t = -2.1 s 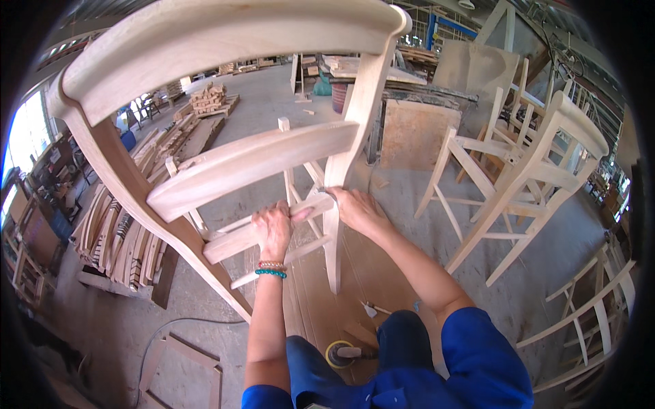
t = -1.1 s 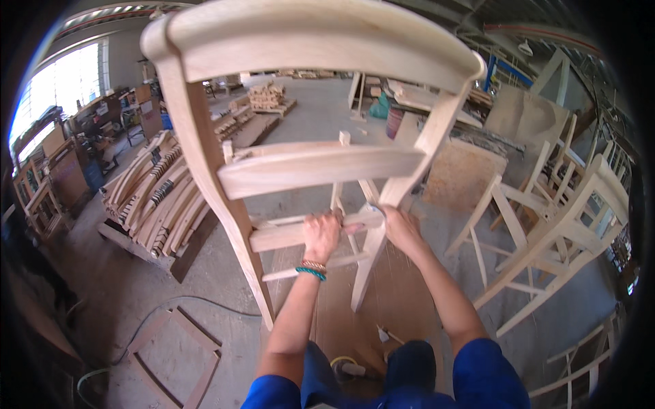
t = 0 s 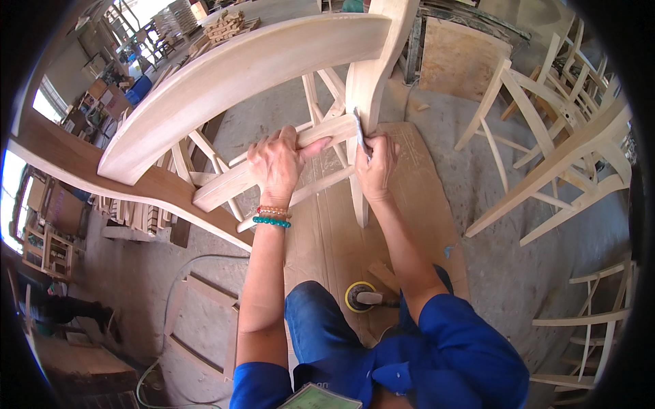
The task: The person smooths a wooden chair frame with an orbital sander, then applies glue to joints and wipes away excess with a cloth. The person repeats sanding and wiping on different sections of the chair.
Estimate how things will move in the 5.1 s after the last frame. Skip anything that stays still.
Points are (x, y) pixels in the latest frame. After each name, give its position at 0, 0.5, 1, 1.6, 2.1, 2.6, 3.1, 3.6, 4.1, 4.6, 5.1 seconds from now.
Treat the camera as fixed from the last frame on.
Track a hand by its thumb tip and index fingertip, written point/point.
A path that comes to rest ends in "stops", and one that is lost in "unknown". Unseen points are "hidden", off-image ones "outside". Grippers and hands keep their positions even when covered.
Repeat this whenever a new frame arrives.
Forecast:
folded blue-grey sandpaper: (360, 133) (367, 107) (374, 146) (345, 137) (352, 134) (338, 135) (346, 122) (347, 125) (327, 142) (342, 120) (338, 131)
right hand: (357, 137)/(366, 138) (362, 119)/(371, 125) (368, 148)/(377, 148) (353, 154)/(352, 127) (359, 148)/(357, 119) (358, 143)/(346, 117) (361, 135)/(354, 112) (360, 135)/(353, 113) (346, 142)/(340, 123) (354, 132)/(351, 112) (355, 143)/(348, 116)

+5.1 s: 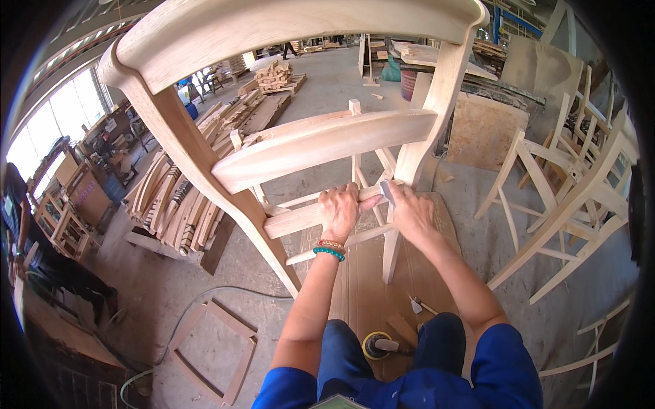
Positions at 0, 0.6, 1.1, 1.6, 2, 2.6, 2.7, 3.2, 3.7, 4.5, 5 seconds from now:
folded blue-grey sandpaper: (387, 192) (387, 192) (396, 185) (389, 191) (390, 193) (388, 194) (384, 191) (388, 194) (390, 195) (372, 202) (390, 191)
left hand: (380, 198)/(352, 199) (358, 184)/(353, 195) (361, 185)/(357, 196) (359, 184)/(353, 194) (363, 185)/(356, 195) (316, 114)/(275, 81) (324, 150)/(299, 129) (340, 185)/(329, 191) stops

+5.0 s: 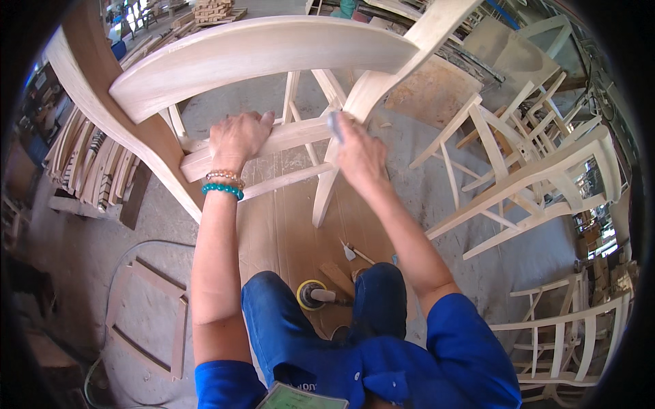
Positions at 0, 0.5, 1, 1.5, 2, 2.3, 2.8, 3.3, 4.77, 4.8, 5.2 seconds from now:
folded blue-grey sandpaper: (336, 127) (341, 146) (353, 109) (384, 110) (362, 110) (358, 107) (349, 130) (338, 170) (336, 122) (346, 122) (315, 173)
left hand: (273, 111)/(259, 120) (268, 112)/(255, 120) (273, 111)/(259, 121) (267, 111)/(254, 124) (262, 117)/(251, 122) (255, 118)/(248, 119) (251, 117)/(248, 119) (248, 118)/(241, 119) (258, 112)/(255, 106) (255, 113)/(252, 106) (267, 140)/(268, 126)
right hand: (350, 139)/(341, 113) (347, 152)/(343, 142) (365, 114)/(359, 88) (375, 111)/(385, 112) (355, 110)/(369, 116) (355, 112)/(368, 116) (351, 123)/(361, 134) (344, 169)/(353, 159) (350, 129)/(349, 113) (342, 130)/(341, 117) (331, 185)/(316, 159)

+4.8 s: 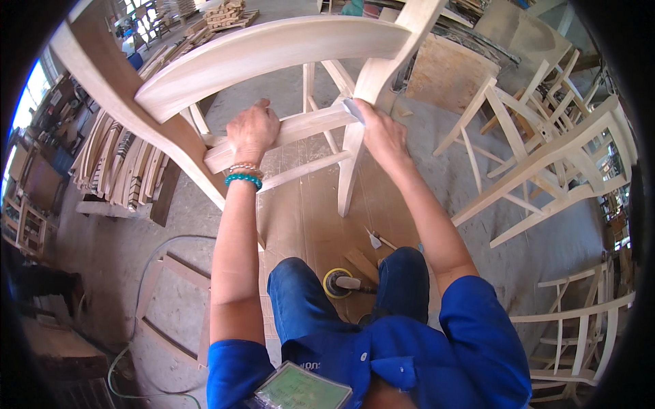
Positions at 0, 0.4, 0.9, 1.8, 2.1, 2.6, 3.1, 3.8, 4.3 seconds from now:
folded blue-grey sandpaper: (353, 109) (330, 159) (340, 242) stops
small white glue bottle: (374, 240) (374, 240) (374, 240) (376, 209) (376, 152) (320, 137) (308, 137) (304, 138) (303, 140)
left hand: (265, 108)/(263, 103) (277, 130)/(277, 118) (280, 141)/(276, 117) (274, 149)/(266, 121) (266, 125)/(253, 125) (246, 122)/(240, 134) stops
right hand: (348, 116)/(346, 104) (343, 169)/(327, 146) (375, 224)/(374, 216) (374, 213)/(377, 217) (373, 162)/(379, 155) (318, 142)/(331, 140) (307, 141)/(318, 140) (302, 142)/(315, 143) (301, 143)/(312, 144)

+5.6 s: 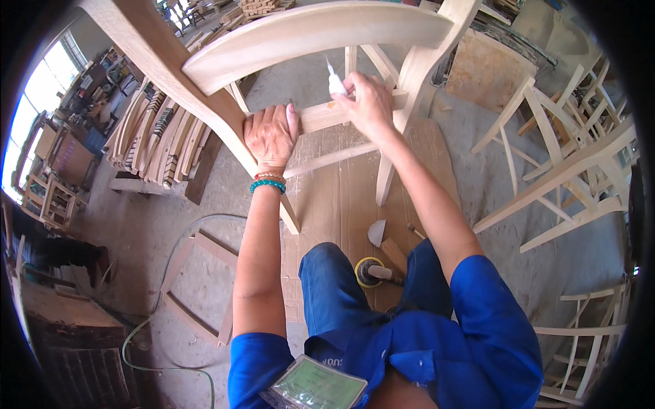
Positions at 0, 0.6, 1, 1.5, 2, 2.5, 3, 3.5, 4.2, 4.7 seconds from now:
small white glue bottle: (337, 86) (434, 250) (428, 250) stops
orbital sander with yellow pad: (372, 272) (372, 272) (368, 271) (414, 174) (327, 96) (313, 89) (312, 91) (335, 83) (334, 81) (339, 94)
left hand: (291, 106)/(283, 118) (276, 106)/(269, 113) (287, 105)/(278, 115) (286, 110)/(280, 118) (262, 148)/(247, 146) (265, 150)/(255, 149) stops
right hand: (335, 97)/(346, 91) (430, 250)/(436, 246) (373, 275)/(369, 262) (422, 182)/(414, 141) (327, 94)/(303, 58) (307, 92)/(296, 58) (300, 94)/(287, 58) (323, 87)/(311, 53) (322, 83)/(313, 49) (340, 94)/(314, 60)

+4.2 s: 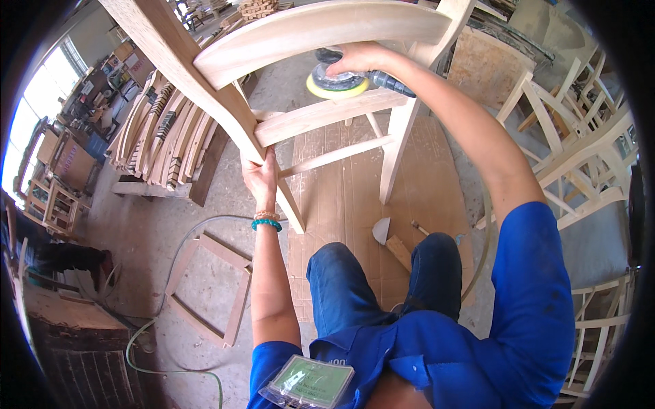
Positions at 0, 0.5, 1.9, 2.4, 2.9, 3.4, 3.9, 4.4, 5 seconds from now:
folded blue-grey sandpaper: (381, 230) (381, 230) (381, 230) (381, 230) (380, 231) (397, 215) (452, 104) (403, 95) (384, 93)
orbital sander with yellow pad: (338, 76) (344, 87) (432, 196) (377, 289) stops
left hand: (271, 146)/(259, 143) (270, 147)/(259, 145) (271, 148)/(263, 147) (259, 153)/(249, 151) (261, 148)/(252, 145) (267, 143)/(257, 139) (267, 148)/(255, 143) (271, 148)/(260, 144) (264, 150)/(255, 148)
right hand: (325, 79)/(316, 46) (344, 89)/(317, 56) (439, 208)/(436, 170) (379, 282)/(374, 263) (374, 247)/(379, 226) (401, 221)/(401, 214) (450, 114)/(439, 106) (412, 100)/(401, 83) (406, 103)/(392, 92)

